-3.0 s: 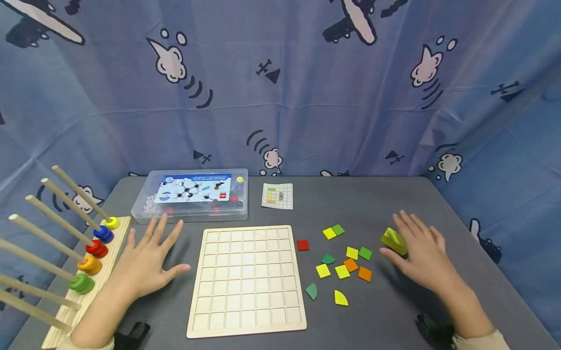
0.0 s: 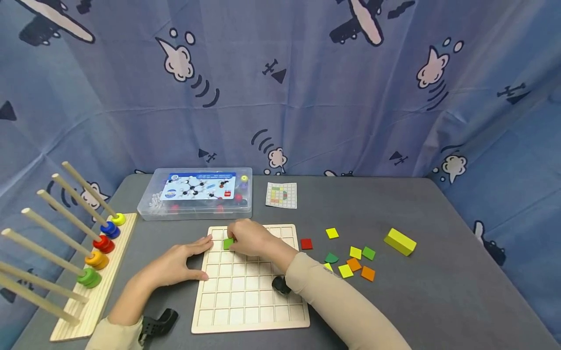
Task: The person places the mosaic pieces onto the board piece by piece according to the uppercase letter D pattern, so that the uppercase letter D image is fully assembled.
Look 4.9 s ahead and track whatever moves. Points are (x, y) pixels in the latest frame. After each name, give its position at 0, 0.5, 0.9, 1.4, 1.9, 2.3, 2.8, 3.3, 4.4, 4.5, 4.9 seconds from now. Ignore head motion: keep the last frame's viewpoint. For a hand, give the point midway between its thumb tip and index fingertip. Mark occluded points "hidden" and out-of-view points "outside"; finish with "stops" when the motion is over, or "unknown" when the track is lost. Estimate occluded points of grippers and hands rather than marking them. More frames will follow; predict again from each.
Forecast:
light green square tile: (369, 253) (369, 253) (369, 253) (369, 253) (369, 253) (369, 253) (368, 252) (369, 251) (332, 251) (323, 249) (280, 245)
right hand: (241, 245) (240, 247) (243, 242) (295, 240) (365, 243) (381, 249) (377, 254) (378, 253) (341, 252) (332, 252) (289, 245)

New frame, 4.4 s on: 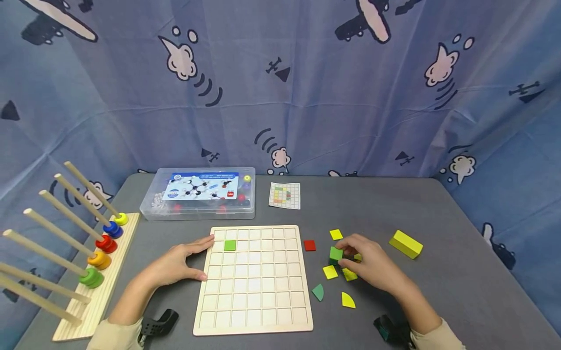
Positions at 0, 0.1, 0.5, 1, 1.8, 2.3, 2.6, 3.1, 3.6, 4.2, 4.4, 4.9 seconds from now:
light green square tile: (336, 254) (327, 252) (283, 247) (246, 243) stops
yellow square tile: (336, 234) (336, 234) (336, 234) (336, 234) (336, 234) (336, 234) (336, 234) (336, 234) (335, 234) (335, 231) (332, 229) (319, 231)
right hand: (345, 255) (336, 254) (293, 247) (258, 243) (254, 245) (255, 244) (271, 242) (332, 230) (346, 232) (345, 232) (343, 230) (329, 232)

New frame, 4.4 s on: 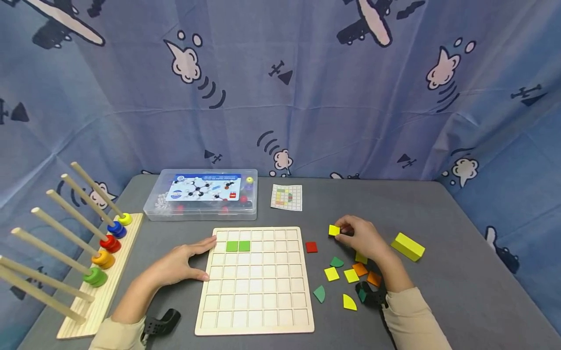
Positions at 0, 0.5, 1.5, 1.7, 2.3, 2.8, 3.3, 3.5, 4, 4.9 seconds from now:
yellow square tile: (334, 230) (320, 232) (260, 244) stops
right hand: (344, 232) (331, 233) (271, 245) (269, 244) (269, 248) (287, 242) (325, 253) (339, 256) (341, 263) (342, 250)

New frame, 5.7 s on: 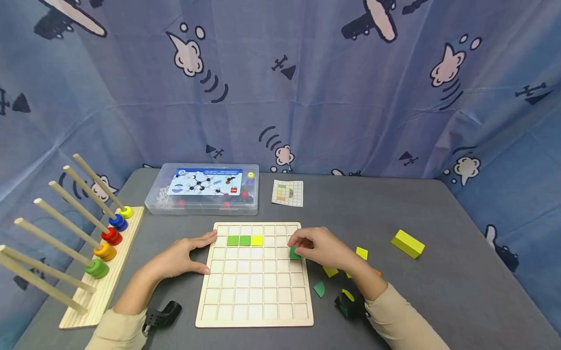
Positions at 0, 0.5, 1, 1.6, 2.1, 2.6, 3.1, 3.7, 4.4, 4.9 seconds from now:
dark green quarter-circle tile: (295, 253) (271, 251) stops
red square tile: (311, 242) (311, 242) (311, 242) (311, 242) (311, 242) (311, 242) (311, 242) (312, 242) (296, 252) (272, 265)
right hand: (301, 249) (278, 247) (275, 248) (284, 244) (329, 249) (347, 254) (327, 242) (323, 244) (307, 254) (285, 265)

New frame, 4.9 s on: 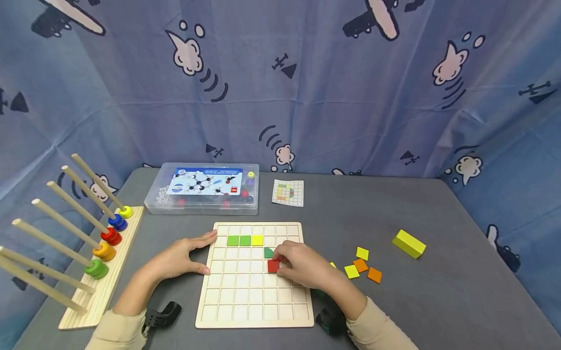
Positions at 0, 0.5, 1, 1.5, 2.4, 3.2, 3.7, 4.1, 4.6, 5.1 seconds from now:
dark green quarter-circle tile: (320, 288) (320, 288) (320, 288) (320, 288) (319, 291) (292, 287) (272, 279) stops
right hand: (285, 266) (282, 265) (292, 261) (323, 283) (329, 290) (300, 284) (280, 275) (278, 276) (278, 277) (284, 274)

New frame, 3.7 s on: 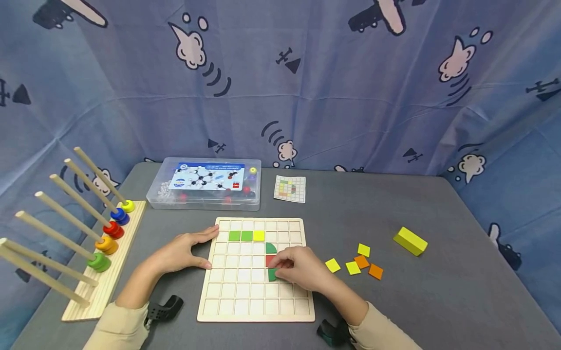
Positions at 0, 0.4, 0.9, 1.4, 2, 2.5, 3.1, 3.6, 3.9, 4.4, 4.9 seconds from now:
yellow quarter-circle tile: (348, 297) (348, 297) (348, 297) (348, 297) (348, 297) (348, 297) (347, 293) (335, 289) (315, 286) (278, 289) (258, 288)
right hand: (282, 271) (280, 272) (280, 273) (285, 270) (332, 279) (352, 293) (354, 295) (342, 288) (324, 287) (287, 292) (268, 288)

